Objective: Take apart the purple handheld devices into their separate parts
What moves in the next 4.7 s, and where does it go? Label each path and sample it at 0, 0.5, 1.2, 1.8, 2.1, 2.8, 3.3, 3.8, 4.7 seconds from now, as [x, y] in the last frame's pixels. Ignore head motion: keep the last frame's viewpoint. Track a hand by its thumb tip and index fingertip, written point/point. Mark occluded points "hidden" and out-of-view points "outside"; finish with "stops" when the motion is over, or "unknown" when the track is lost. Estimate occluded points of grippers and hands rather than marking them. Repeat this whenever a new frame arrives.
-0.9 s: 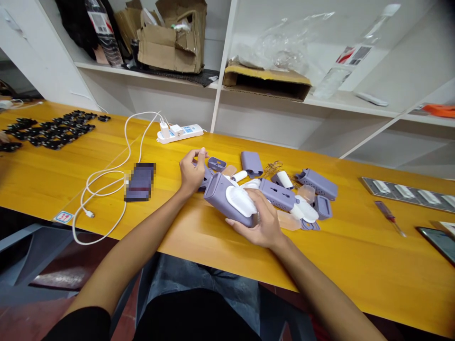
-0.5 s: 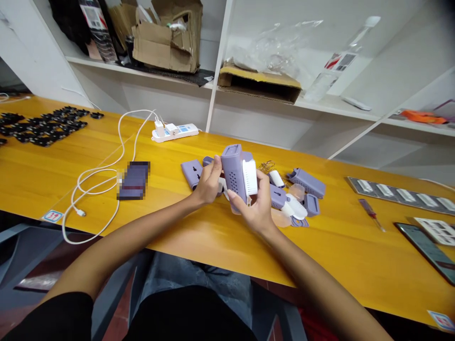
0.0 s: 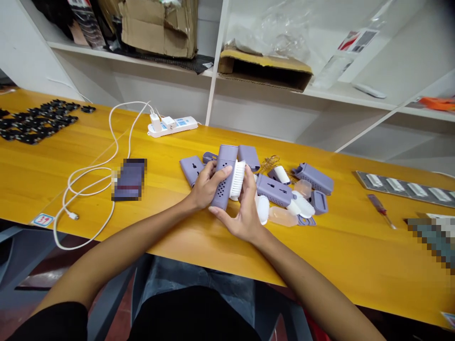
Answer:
purple handheld device with white brush: [227, 177] [240, 184] [244, 195] [218, 177] [220, 172] [240, 179] [240, 181] [238, 190] [233, 192]
left hand: [230, 165]/[228, 167] [247, 206]/[240, 174] [244, 213]/[247, 177] [223, 163]/[207, 140] unknown
right hand: [211, 209]/[248, 166] [254, 196]/[264, 162] [246, 194]/[247, 169] [211, 212]/[236, 187] [231, 194]/[243, 183] [262, 179]/[263, 166] [261, 175]/[260, 173] [249, 179]/[250, 178] [245, 180]/[240, 178]

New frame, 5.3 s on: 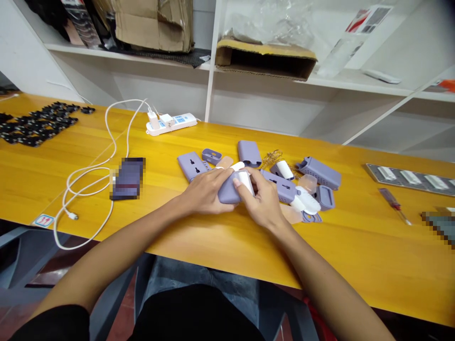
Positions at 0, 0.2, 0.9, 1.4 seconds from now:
left hand: [233, 202]/[237, 173] [234, 205]/[238, 176] [239, 210]/[243, 178] [246, 215]/[246, 190]
right hand: [234, 182]/[236, 175] [238, 181]/[238, 180] [240, 180]/[240, 181] [244, 183]/[243, 180]

